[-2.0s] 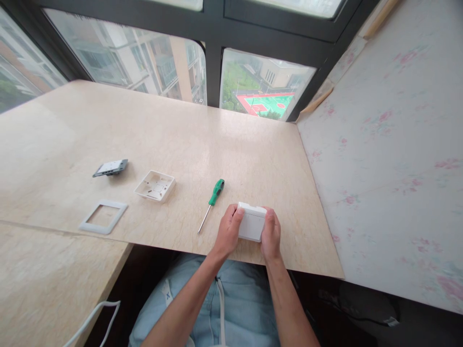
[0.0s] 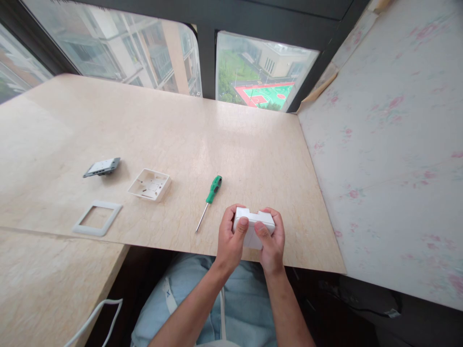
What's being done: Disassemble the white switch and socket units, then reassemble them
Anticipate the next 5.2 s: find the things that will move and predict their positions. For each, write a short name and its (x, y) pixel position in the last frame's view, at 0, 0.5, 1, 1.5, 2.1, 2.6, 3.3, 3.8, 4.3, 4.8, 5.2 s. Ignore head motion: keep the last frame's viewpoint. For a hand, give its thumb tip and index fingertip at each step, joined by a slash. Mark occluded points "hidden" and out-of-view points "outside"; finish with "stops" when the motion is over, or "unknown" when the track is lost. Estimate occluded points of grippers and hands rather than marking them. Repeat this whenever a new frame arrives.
white switch unit: (254, 227) (253, 227) (256, 228) (253, 232) (251, 228) (250, 229) (252, 224) (251, 223) (244, 214) (249, 219) (251, 222)
left hand: (246, 216)/(245, 212) (246, 214)/(245, 212) (249, 221)/(249, 214) (246, 211)/(247, 220) (249, 207)/(249, 211) (246, 209)/(248, 215) (248, 214)/(248, 207) (246, 221)/(249, 212) (237, 215)/(240, 210) (238, 203)/(240, 205) (239, 205)/(241, 210)
right hand: (256, 223)/(263, 215) (256, 221)/(263, 215) (259, 224)/(264, 213) (256, 216)/(260, 219) (256, 209)/(257, 211) (257, 208)/(255, 216) (262, 204)/(257, 210) (262, 203)/(257, 209) (260, 219)/(257, 205) (264, 226)/(263, 209) (267, 221)/(262, 211)

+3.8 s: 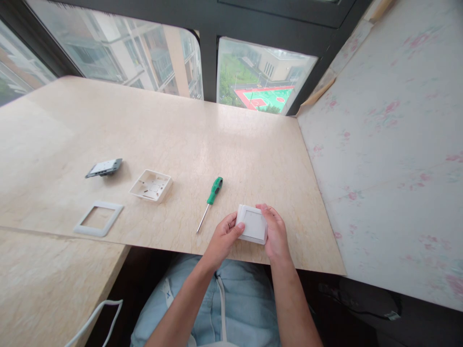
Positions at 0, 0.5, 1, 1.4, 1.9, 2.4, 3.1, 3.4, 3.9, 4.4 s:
white switch unit: (252, 224) (245, 215) (250, 220) (251, 223) (256, 225) (257, 225) (257, 220) (261, 216) (257, 208) (259, 208)
left hand: (247, 222)/(250, 213) (238, 215)/(241, 211) (239, 204)/(241, 206) (241, 205)/(241, 211) (246, 211)/(247, 210) (247, 208)/(248, 213) (248, 204)/(248, 204) (256, 222)/(256, 216) (251, 214)/(250, 214) (254, 215)/(250, 217)
right hand: (263, 204)/(258, 210) (261, 220)/(257, 206) (265, 226)/(263, 210) (268, 222)/(262, 212) (269, 211)/(263, 210) (269, 209)/(263, 213) (271, 205)/(263, 209) (279, 205)/(269, 208) (257, 219)/(265, 200) (248, 219)/(281, 199)

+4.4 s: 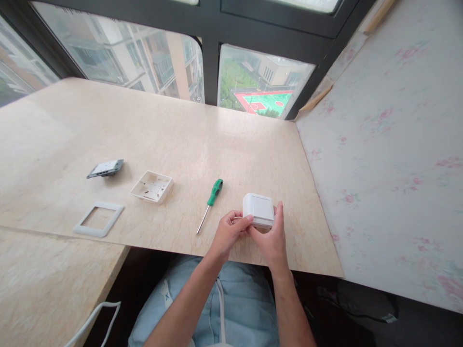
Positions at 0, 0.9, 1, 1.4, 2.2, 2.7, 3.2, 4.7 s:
white switch unit: (258, 210) (261, 223) (262, 224) (261, 228) (261, 228) (262, 230) (268, 237) (265, 241)
left hand: (254, 216)/(249, 219) (239, 204)/(248, 218) (241, 205)/(248, 217) (250, 211)/(250, 221) (247, 212)/(255, 216) (249, 221)/(250, 214) (253, 236)/(262, 223) (250, 229)/(260, 227)
right hand: (247, 220)/(280, 201) (264, 238)/(272, 207) (264, 241)/(274, 208) (258, 246)/(275, 212) (256, 245)/(273, 213) (272, 246)/(276, 215) (286, 248)/(279, 228) (280, 232)/(271, 226)

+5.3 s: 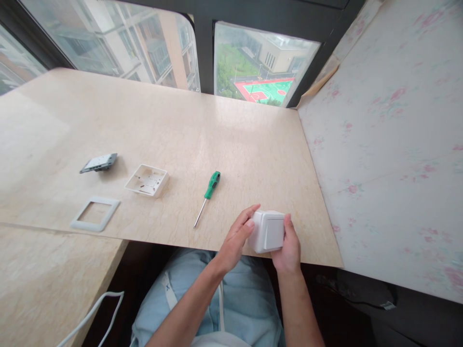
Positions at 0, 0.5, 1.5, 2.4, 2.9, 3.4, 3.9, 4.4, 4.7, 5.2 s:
white switch unit: (266, 231) (261, 226) (253, 227) (252, 226) (245, 224) (251, 230) (262, 230) stops
left hand: (254, 220)/(260, 207) (259, 227)/(259, 206) (249, 217)/(255, 206) (249, 217)/(255, 206) (240, 213)/(251, 206) (241, 209)/(258, 219) (249, 224)/(259, 221) (253, 226)/(254, 219) (251, 225)/(254, 221) (252, 223)/(255, 222)
right hand: (287, 213)/(270, 214) (270, 219)/(265, 206) (256, 226)/(259, 204) (257, 219)/(258, 202) (248, 221)/(248, 201) (262, 211)/(257, 201) (269, 208)/(261, 207) (275, 204)/(265, 205) (282, 205)/(262, 210) (278, 201)/(264, 219)

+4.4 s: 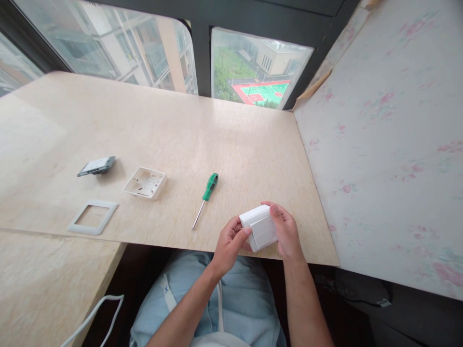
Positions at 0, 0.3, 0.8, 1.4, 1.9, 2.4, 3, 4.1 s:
white switch unit: (259, 227) (257, 229) (257, 229) (259, 230) (260, 230) (261, 229) (255, 215) (303, 211)
left hand: (251, 227)/(252, 219) (249, 225)/(251, 221) (249, 224)/(253, 222) (251, 225)/(254, 225) (254, 228)/(257, 225) (254, 225)/(257, 221) (245, 220)/(244, 218) (302, 231)/(289, 209)
right hand: (272, 205)/(262, 206) (279, 205)/(260, 210) (275, 201)/(261, 220) (277, 202)/(265, 221) (274, 204)/(266, 222) (276, 201)/(264, 218) (252, 232)/(272, 195) (314, 224)/(307, 190)

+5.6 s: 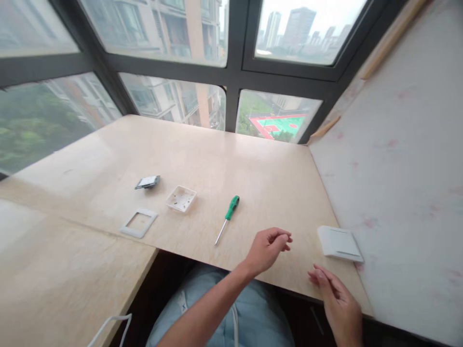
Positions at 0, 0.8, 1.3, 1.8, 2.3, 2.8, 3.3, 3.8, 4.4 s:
white open mounting box: (182, 200) (182, 200) (182, 196) (256, 229) (260, 229) (255, 235) stops
left hand: (287, 236)/(291, 235) (167, 198)/(158, 185) (188, 207)/(167, 183) (267, 250)/(241, 217) (273, 245)/(248, 218) (241, 239)/(230, 221) (157, 220)/(161, 221) (168, 234)/(174, 233) (165, 232)/(172, 230)

